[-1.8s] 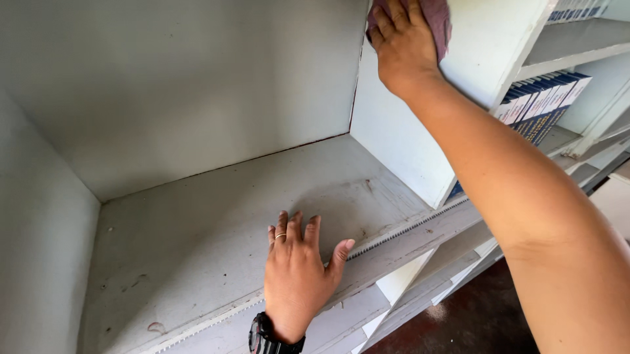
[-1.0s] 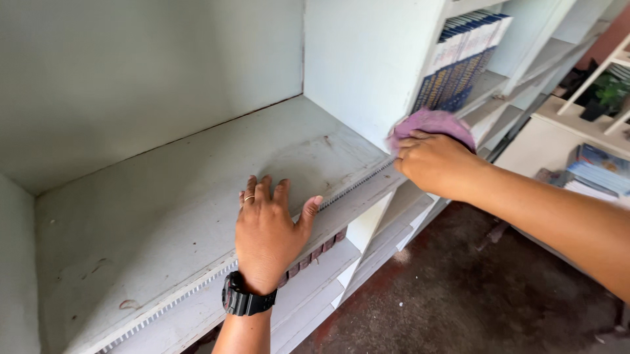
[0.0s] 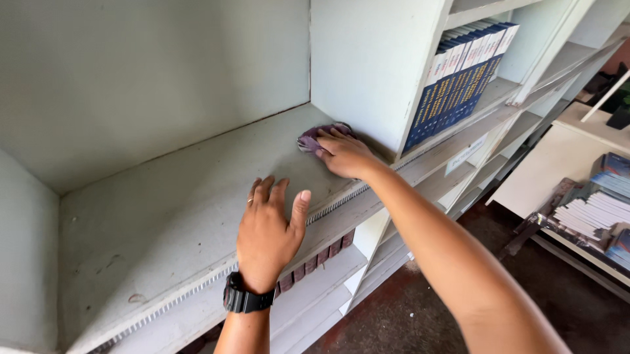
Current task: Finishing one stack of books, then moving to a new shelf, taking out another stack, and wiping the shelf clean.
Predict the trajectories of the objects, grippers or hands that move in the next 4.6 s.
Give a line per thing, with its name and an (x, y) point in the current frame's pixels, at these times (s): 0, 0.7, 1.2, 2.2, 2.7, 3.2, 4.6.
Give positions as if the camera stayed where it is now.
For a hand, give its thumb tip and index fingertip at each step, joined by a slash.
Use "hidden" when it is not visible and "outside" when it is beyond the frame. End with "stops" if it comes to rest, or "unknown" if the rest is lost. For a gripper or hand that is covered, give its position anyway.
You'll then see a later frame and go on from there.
purple cleaning cloth: (323, 138) (117, 230) (127, 332) (90, 190) (91, 227) (82, 208) (73, 202)
left hand: (306, 203)/(288, 187) outside outside outside outside outside outside
right hand: (318, 155)/(314, 139) (117, 259)/(109, 240) (159, 320)/(126, 332) (84, 200)/(84, 196) (97, 217)/(95, 226) (68, 218)/(69, 219) (98, 190)/(83, 189)

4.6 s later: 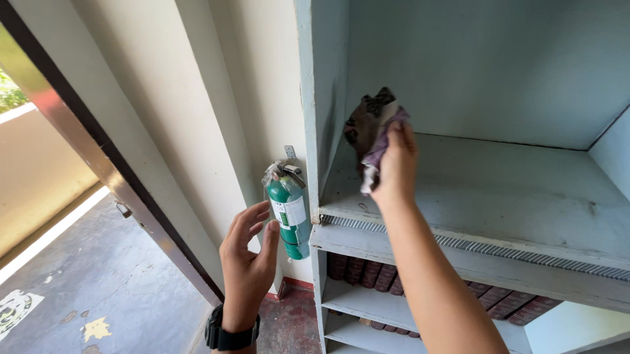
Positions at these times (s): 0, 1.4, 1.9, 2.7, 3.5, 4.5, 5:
purple cleaning cloth: (375, 133) outside outside outside outside (363, 7) (363, 100)
left hand: (277, 228)/(273, 211) (315, 136)/(302, 112) (321, 139)/(306, 114) (308, 127)/(307, 124) (308, 133)/(297, 122) (315, 136)/(306, 127) (317, 137)/(311, 127)
right hand: (391, 133)/(383, 128) outside outside outside outside (371, 17)/(366, 5) (368, 107)/(370, 110)

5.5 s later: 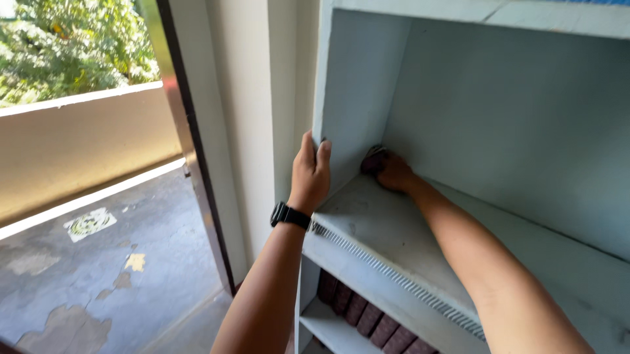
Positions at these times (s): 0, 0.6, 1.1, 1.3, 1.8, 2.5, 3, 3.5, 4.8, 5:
purple cleaning cloth: (377, 163) (319, 217) (370, 199) (407, 159) (376, 174) (346, 48) (327, 204) (273, 281) (252, 257) (227, 289)
left hand: (328, 140)/(327, 133) (249, 232)/(252, 224) (317, 296)/(313, 253) (356, 281)/(351, 247) (352, 284)/(352, 247) (274, 347)/(278, 328) outside/(287, 340) outside outside outside
right hand: (369, 173)/(366, 161) (343, 233)/(320, 219) (384, 210)/(365, 198) (405, 171)/(391, 158) (357, 185)/(360, 183) (332, 51)/(354, 22) (340, 223)/(330, 212) (297, 306)/(273, 284) (259, 281)/(252, 257) (252, 305)/(234, 278)

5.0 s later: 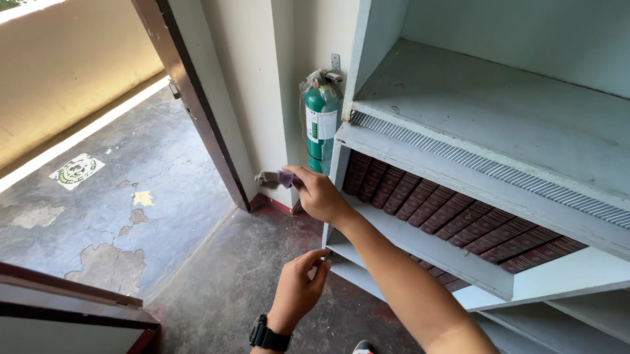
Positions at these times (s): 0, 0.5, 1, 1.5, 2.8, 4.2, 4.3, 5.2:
purple cleaning cloth: (281, 180) (605, 255) outside (451, 176) (342, 143) (543, 200) (472, 162) (623, 238)
left hand: (329, 268)/(331, 259) (494, 259)/(508, 238) (503, 255)/(522, 224) (453, 224)/(460, 207) (343, 242)/(347, 241) (329, 259)/(333, 258) (330, 261)/(335, 258) (377, 273)/(387, 265)
right hand: (306, 190)/(284, 169) (624, 279)/(624, 248) outside (451, 202)/(447, 186) (351, 173)/(337, 152) (549, 199)/(538, 194) (483, 164)/(475, 161) (588, 249)/(592, 233)

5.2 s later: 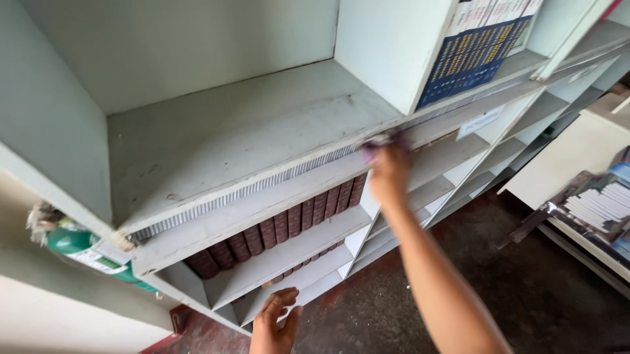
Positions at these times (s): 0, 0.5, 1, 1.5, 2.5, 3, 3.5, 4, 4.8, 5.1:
purple cleaning cloth: (382, 148) (311, 269) (396, 236) (441, 211) outside outside outside outside outside outside
left hand: (298, 314)/(298, 298) (307, 277)/(299, 255) (392, 256)/(386, 264) (396, 266)/(399, 273) (321, 152)/(298, 126) (280, 139)/(283, 119) (293, 142)/(283, 118) (281, 141)/(283, 121) (323, 162)/(284, 128) (326, 161)/(287, 129)
right hand: (377, 167)/(369, 157) (310, 274)/(306, 278) (402, 226)/(400, 226) (462, 211)/(450, 204) outside outside outside outside outside outside

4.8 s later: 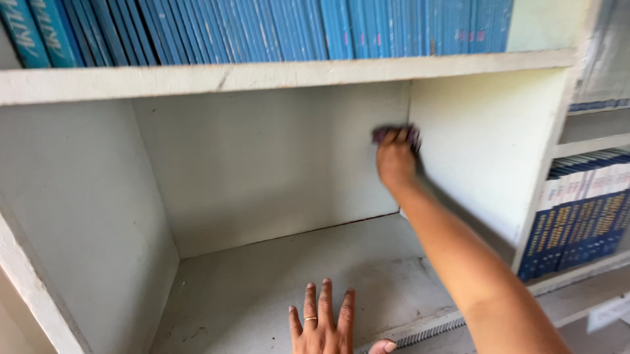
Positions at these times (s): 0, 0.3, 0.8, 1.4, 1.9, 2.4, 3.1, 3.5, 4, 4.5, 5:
purple cleaning cloth: (397, 138) (394, 124) (389, 199) (371, 222) (418, 235) (557, 333) (276, 291) (335, 234) (420, 244) outside outside
left hand: (397, 351)/(348, 296) (401, 351)/(351, 297) (399, 349)/(352, 300) outside/(353, 306) outside/(356, 315) (394, 351)/(358, 317) (280, 339)/(273, 316) (278, 352)/(266, 314) (285, 350)/(264, 312) outside outside
right hand: (391, 140)/(399, 129) (391, 159)/(385, 131) (408, 201)/(397, 206) (366, 237)/(357, 234) (416, 250)/(410, 247) outside (260, 333)/(253, 297) (318, 250)/(321, 239) (411, 259)/(415, 247) outside outside

